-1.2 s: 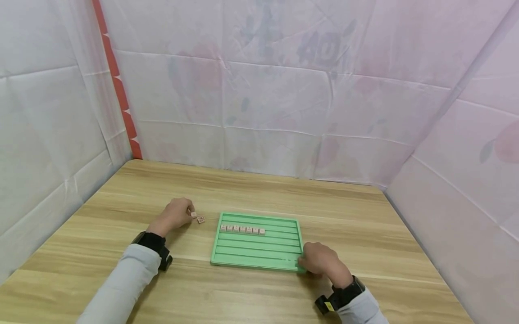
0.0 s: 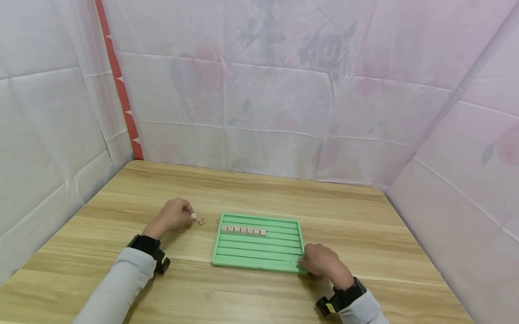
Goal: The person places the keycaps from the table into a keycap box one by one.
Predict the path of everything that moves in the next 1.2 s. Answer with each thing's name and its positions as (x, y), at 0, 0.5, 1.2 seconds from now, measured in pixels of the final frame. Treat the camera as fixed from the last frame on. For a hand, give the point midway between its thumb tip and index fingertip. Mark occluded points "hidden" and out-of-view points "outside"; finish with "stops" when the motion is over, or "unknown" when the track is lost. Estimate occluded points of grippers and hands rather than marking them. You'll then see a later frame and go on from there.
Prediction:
small pink keycap: (194, 216) (200, 215) (208, 213)
left hand: (197, 220) (203, 219) (210, 217)

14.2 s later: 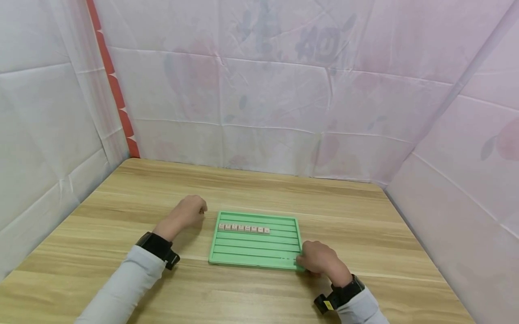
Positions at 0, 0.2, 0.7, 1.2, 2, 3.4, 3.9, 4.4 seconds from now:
small pink keycap: hidden hidden (200, 208) (202, 210) (201, 212) (206, 215) stops
left hand: (204, 216) (203, 213) (207, 211) (211, 213) (208, 216) (211, 219) (213, 220) (215, 221)

